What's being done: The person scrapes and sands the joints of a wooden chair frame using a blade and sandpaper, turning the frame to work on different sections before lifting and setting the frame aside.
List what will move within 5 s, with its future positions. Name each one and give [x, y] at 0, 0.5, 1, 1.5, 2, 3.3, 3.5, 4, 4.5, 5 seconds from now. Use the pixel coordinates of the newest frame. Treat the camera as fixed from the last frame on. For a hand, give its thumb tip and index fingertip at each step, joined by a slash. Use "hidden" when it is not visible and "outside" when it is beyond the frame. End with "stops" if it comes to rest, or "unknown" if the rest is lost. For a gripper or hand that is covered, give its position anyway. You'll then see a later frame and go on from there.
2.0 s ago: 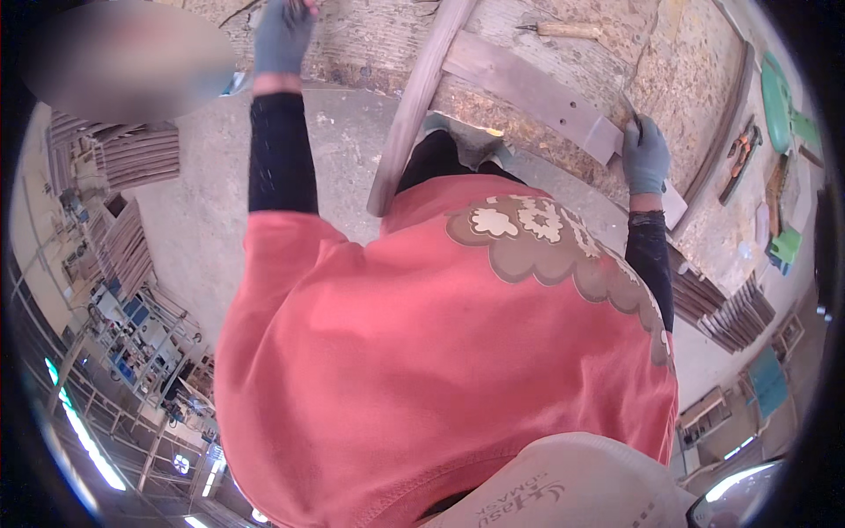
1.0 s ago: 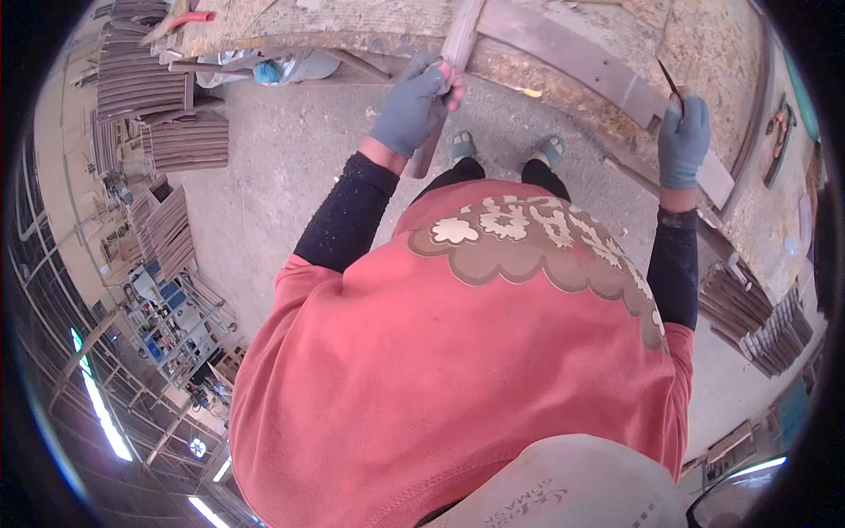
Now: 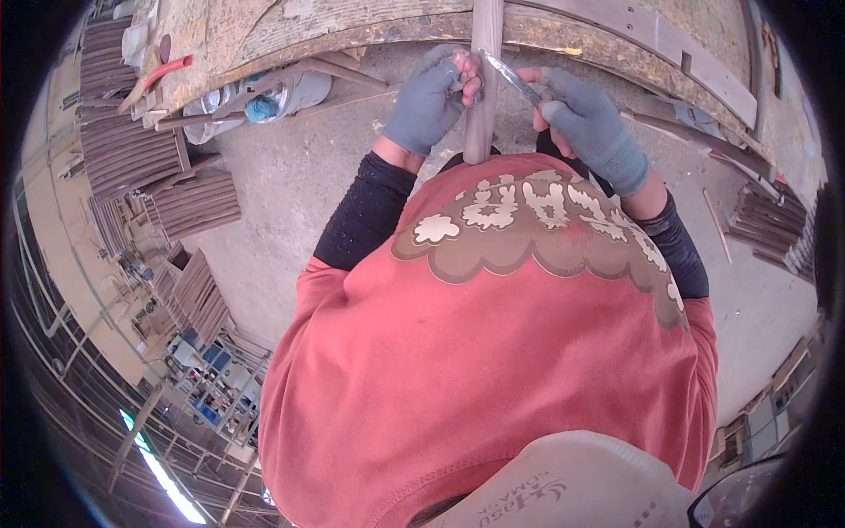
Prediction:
long dark scraping blade: [535, 99] [531, 102] [553, 99] [532, 8] [523, 10] outside [542, 18] outside [554, 69] [542, 90]
small pinkish-brown sandpaper wad: [465, 71] [479, 74] [481, 60] [487, 61] [478, 59] [477, 56] stops
left hand: [457, 57]/[463, 64] [474, 55]/[484, 72] [493, 56]/[495, 64] [509, 69]/[501, 57] [498, 67]/[493, 53] [495, 66]/[491, 59] [495, 66]/[489, 60] [493, 64]/[492, 53] stops
right hand: [551, 107]/[523, 78] [549, 109]/[521, 78] [559, 87]/[530, 58] [536, 16]/outside [524, 19]/[518, 6] [556, 10]/outside [555, 16]/[537, 0] outside outside [509, 22]/[507, 17]

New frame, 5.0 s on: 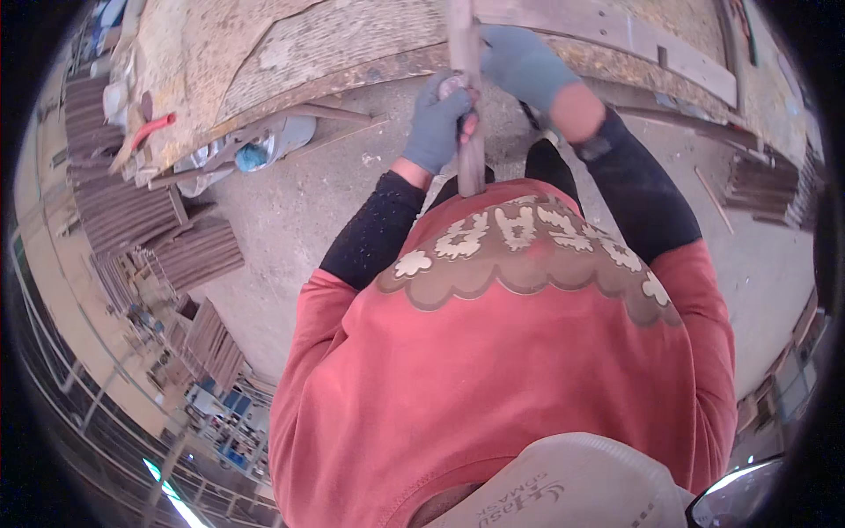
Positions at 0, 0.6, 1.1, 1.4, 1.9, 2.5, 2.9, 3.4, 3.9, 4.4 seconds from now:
long dark scraping blade: [527, 112] [535, 96] [510, 25] [515, 23] [513, 39] [481, 75] [503, 4] [512, 5] [498, 13] [721, 93]
small pinkish-brown sandpaper wad: [453, 87] [453, 86] [454, 84] [452, 87] [451, 85] [436, 98] [441, 96] [447, 97] [437, 103] outside
left hand: [472, 91]/[470, 82] [470, 89]/[466, 84] [469, 90]/[465, 77] [472, 91]/[465, 87] [471, 89]/[464, 84] [428, 76]/[439, 85] [425, 74]/[448, 83] [432, 77]/[452, 84] [435, 86]/[440, 94] outside
right hand: [485, 48]/[482, 42] [494, 45]/[485, 39] [530, 10]/[512, 1] [542, 30]/[519, 16] [529, 45]/[510, 28] [479, 45]/[475, 27] [505, 3]/outside [530, 10]/outside [524, 27]/[498, 9] [722, 103]/[719, 83]

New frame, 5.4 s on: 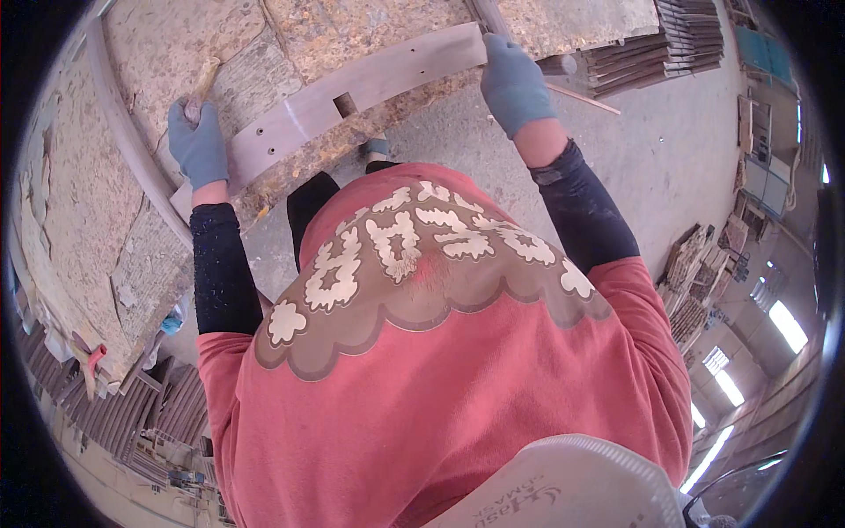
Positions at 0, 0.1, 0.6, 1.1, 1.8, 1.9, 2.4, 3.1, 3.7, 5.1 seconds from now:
long dark scraping blade: [485, 29] [487, 30] [515, 76] [501, 81] [509, 81] [508, 78] [505, 77] [507, 92] [508, 104] [522, 50]
right hand: [495, 58]/[494, 44] [497, 60]/[496, 46] [513, 84]/[512, 62] [501, 78]/[499, 57] [514, 99]/[508, 78] [513, 101]/[507, 79] [512, 102]/[508, 79] [508, 84]/[501, 64] [508, 100]/[504, 81] [555, 66]/[531, 51]

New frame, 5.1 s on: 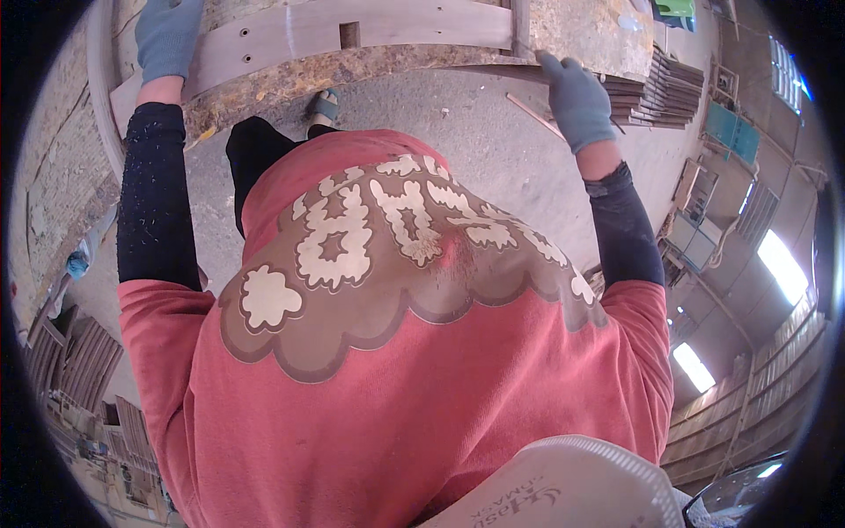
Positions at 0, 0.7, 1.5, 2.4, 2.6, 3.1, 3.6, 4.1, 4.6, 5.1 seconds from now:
wooden chair frame: [317, 28] [317, 28] [317, 28] [317, 28] [317, 28] [311, 24] outside hidden hidden outside
long dark scraping blade: [535, 51] [529, 95] [508, 49] [522, 93] [521, 93] [511, 90] [549, 90] [367, 63] outside [514, 74]
left hand: outside outside outside outside [341, 18]/outside [415, 48]/outside [500, 27]/outside unknown
right hand: [560, 76]/[543, 55] [528, 108]/[525, 85] [508, 58]/[509, 41] [512, 105]/[512, 93] [511, 97]/[509, 86] [523, 63]/[521, 48] [570, 67]/[561, 44] [348, 37]/[318, 24] outside [510, 79]/[499, 55]

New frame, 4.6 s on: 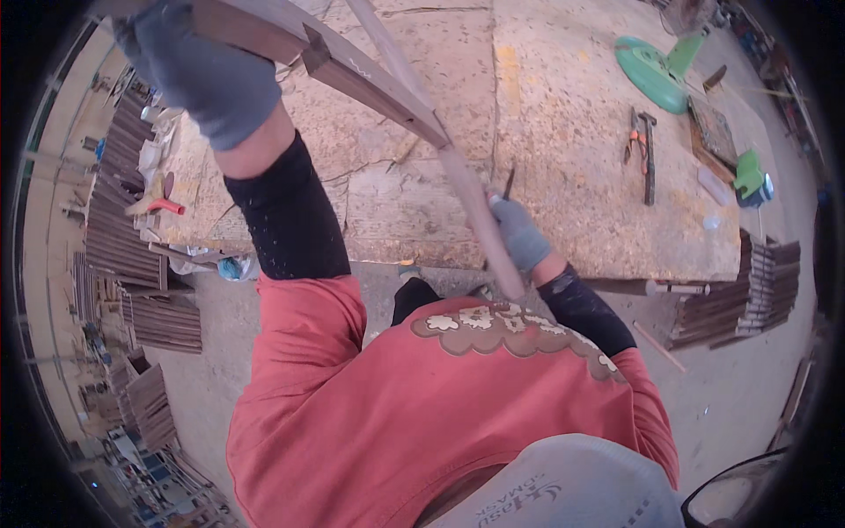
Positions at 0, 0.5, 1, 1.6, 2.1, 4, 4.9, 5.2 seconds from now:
wooden chair frame: [346, 63] [449, 176] [471, 222] stops
long dark scraping blade: [508, 189] [605, 283] hidden hidden [610, 273] [609, 236] [583, 212] [582, 218]
left hand: [124, 18]/outside [316, 194]/[319, 162] [365, 232]/[380, 242] [419, 174]/[412, 179] [472, 176]/[461, 172] [488, 194]/[486, 178] stops
right hand: [493, 200]/[473, 201] [601, 286]/[598, 269] [596, 301]/[600, 286] [617, 296]/[623, 280] [615, 281]/[613, 269] [625, 249]/[611, 237] [595, 229]/[585, 215] [592, 235]/[584, 223]

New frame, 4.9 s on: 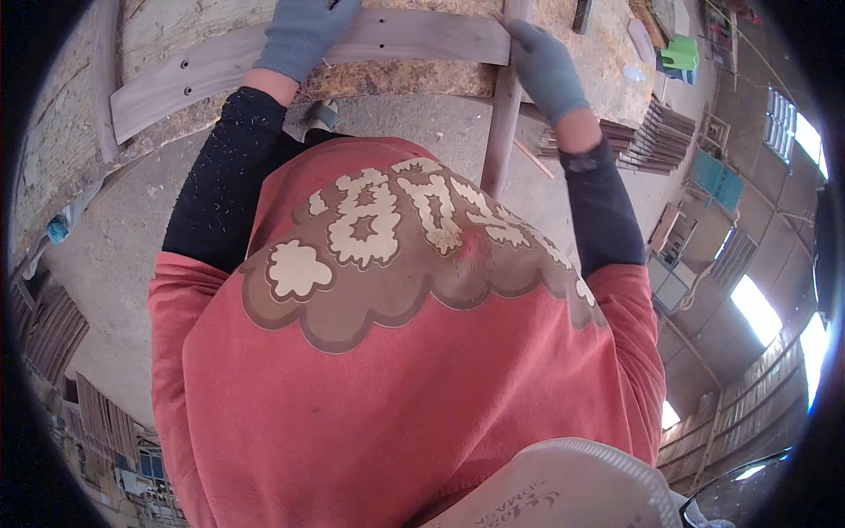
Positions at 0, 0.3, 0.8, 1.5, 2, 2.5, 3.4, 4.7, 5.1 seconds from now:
long dark scraping blade: [502, 18] [495, 25] [490, 19] [494, 68] [466, 66] [458, 74] [442, 84] [540, 56] [532, 53]
small pinkish-brown sandpaper wad: hidden hidden outside outside [393, 27] [402, 46] [402, 53] hidden hidden
left hand: outside outside outside outside [389, 27]/[400, 30] [396, 40]/[394, 61] [386, 41]/[390, 65] outside outside
right hand: [519, 43]/[504, 23] [509, 48]/[496, 31] [511, 44]/[499, 27] [502, 91]/[495, 61] [476, 81]/[465, 45] [469, 88]/[455, 50] [459, 98]/[439, 62] [563, 76]/[546, 57] [560, 75]/[539, 55]

